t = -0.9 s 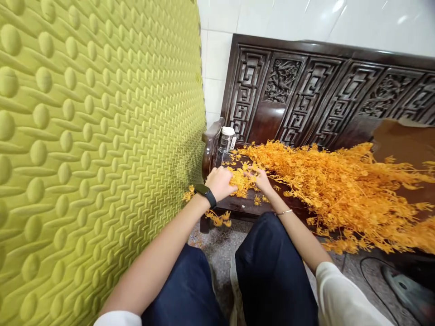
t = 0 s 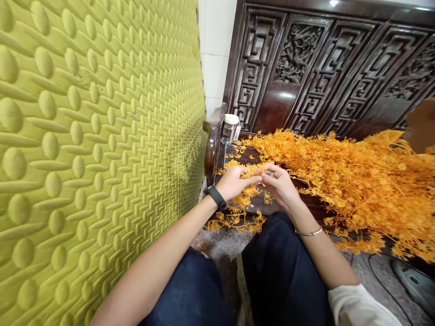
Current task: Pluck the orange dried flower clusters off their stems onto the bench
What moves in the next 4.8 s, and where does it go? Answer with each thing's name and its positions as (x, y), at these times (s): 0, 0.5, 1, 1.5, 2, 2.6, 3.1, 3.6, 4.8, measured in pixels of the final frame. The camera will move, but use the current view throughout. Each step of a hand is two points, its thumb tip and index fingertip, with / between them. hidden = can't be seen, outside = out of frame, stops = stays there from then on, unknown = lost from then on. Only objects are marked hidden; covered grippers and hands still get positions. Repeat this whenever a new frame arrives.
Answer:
orange dried flower stem: (237, 205) (237, 206) (233, 209) (219, 208) (225, 209) (214, 212) (216, 219) (226, 216) (233, 217)
left hand: (265, 177)/(253, 185) (246, 171)/(246, 179) (246, 178)/(246, 185) (237, 176)/(234, 178) (243, 175)/(239, 183) (234, 178)/(230, 184) (239, 183)/(234, 189) (250, 179)/(250, 183) (253, 177)/(247, 182)
right hand: (259, 174)/(260, 174) (249, 160)/(252, 165) (264, 154)/(265, 158) (245, 166)/(245, 158) (241, 172)/(244, 172) (246, 164)/(248, 155) (232, 177)/(232, 177) (266, 157)/(264, 158) (249, 167)/(254, 171)

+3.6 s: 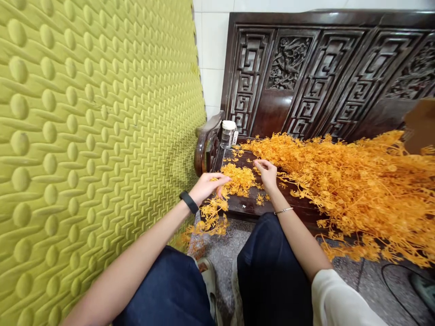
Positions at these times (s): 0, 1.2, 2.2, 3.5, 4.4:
orange dried flower stem: (211, 213) (218, 214) (225, 205) (231, 209) (221, 202)
left hand: (232, 180)/(234, 184) (237, 179)/(232, 183) (234, 173)/(237, 165) (242, 190)/(233, 193) (226, 179)/(219, 181)
right hand: (255, 161)/(256, 162) (235, 170)/(241, 173) (243, 175)/(242, 165) (240, 187)/(241, 182) (280, 162)/(278, 158)

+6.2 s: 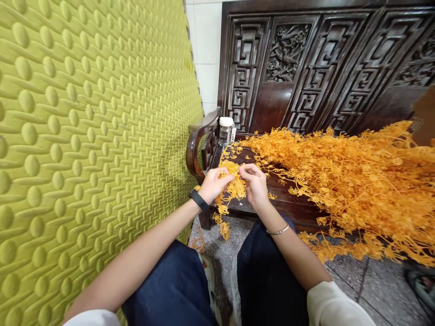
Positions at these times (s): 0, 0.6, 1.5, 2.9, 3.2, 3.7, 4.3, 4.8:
orange dried flower stem: (222, 203) (233, 197) (217, 197) (210, 203) (208, 200) (214, 197) (218, 204) (203, 204)
left hand: (235, 176)/(229, 181) (244, 176)/(238, 182) (233, 178)/(225, 179) (226, 172)/(223, 178) (225, 168)/(221, 173) (233, 174)/(219, 173) (234, 186)/(228, 190) (221, 172)/(220, 179)
right hand: (239, 169)/(243, 170) (269, 154)/(272, 157) (230, 178)/(230, 175) (262, 155)/(265, 155) (238, 166)/(238, 161) (233, 178)/(230, 166) (260, 160)/(262, 163) (239, 167)/(240, 157)

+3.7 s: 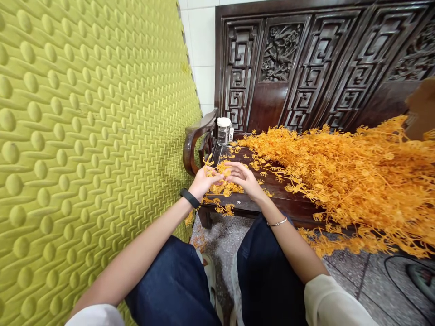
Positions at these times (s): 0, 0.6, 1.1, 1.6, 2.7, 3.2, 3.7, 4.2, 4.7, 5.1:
orange dried flower stem: (211, 196) (215, 203) (200, 203) (210, 199) (225, 203) (217, 198) (194, 196) (168, 194) (158, 197) (163, 174)
left hand: (228, 173)/(215, 173) (229, 185)/(224, 188) (217, 171)/(216, 178) (231, 181)/(223, 179) (237, 166)/(233, 178) (231, 164)/(230, 175) (212, 167)/(210, 177) (181, 172)/(176, 178) (158, 165)/(158, 170) (161, 151)/(168, 156)
right hand: (228, 177)/(226, 166) (255, 159)/(257, 162) (235, 167)/(236, 157) (223, 180)/(223, 181) (235, 164)/(237, 163) (232, 159)/(234, 159) (254, 151)/(253, 154) (239, 164)/(245, 154) (241, 163)/(245, 160) (236, 163)/(237, 162)

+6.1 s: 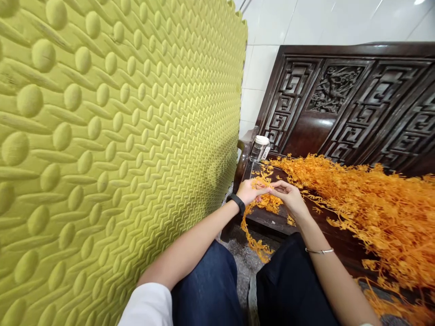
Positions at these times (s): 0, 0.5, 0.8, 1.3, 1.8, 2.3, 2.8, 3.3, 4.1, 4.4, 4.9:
orange dried flower stem: (249, 216) (249, 216) (242, 213) (252, 206) (256, 206) (253, 204) (249, 206) (251, 209) (264, 198) (258, 199) (262, 203)
left hand: (274, 189)/(265, 188) (267, 188)/(264, 192) (262, 183)/(258, 185) (257, 170)/(263, 177) (273, 180)/(270, 183) (270, 185)/(264, 183) (276, 185)/(268, 189) (271, 178)/(269, 187) (266, 155)/(279, 171) (258, 160)/(273, 172) (285, 187)/(276, 179)
right hand: (269, 191)/(272, 188) (279, 174)/(283, 180) (296, 172)/(301, 173) (272, 184)/(268, 188) (264, 190)/(261, 188) (271, 187)/(271, 186) (275, 186)/(276, 186) (274, 189)/(274, 190) (282, 177)/(286, 178) (282, 176)/(282, 180) (272, 188)/(273, 194)

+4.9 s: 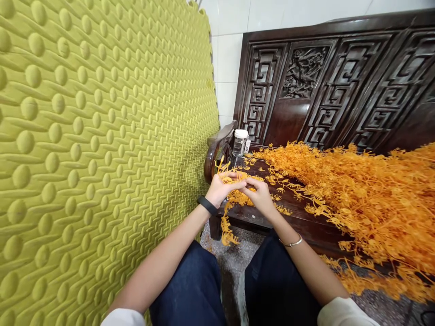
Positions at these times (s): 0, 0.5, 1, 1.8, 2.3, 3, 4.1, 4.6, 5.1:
orange dried flower stem: (227, 203) (220, 201) (232, 201) (210, 201) (227, 211) (229, 218) (227, 212) (220, 212) (224, 217)
left hand: (247, 184)/(241, 176) (234, 176)/(232, 179) (236, 170)/(238, 172) (222, 165)/(236, 173) (227, 170)/(236, 172) (240, 185)/(234, 199) (237, 180)/(242, 175) (225, 171)/(224, 183) (230, 171)/(226, 186)
right hand: (237, 186)/(241, 191) (234, 185)/(237, 196) (240, 188)/(245, 199) (248, 180)/(250, 174) (231, 192)/(230, 188) (264, 170)/(262, 173) (230, 189)/(233, 189) (228, 201)/(233, 203) (235, 213)/(245, 212)

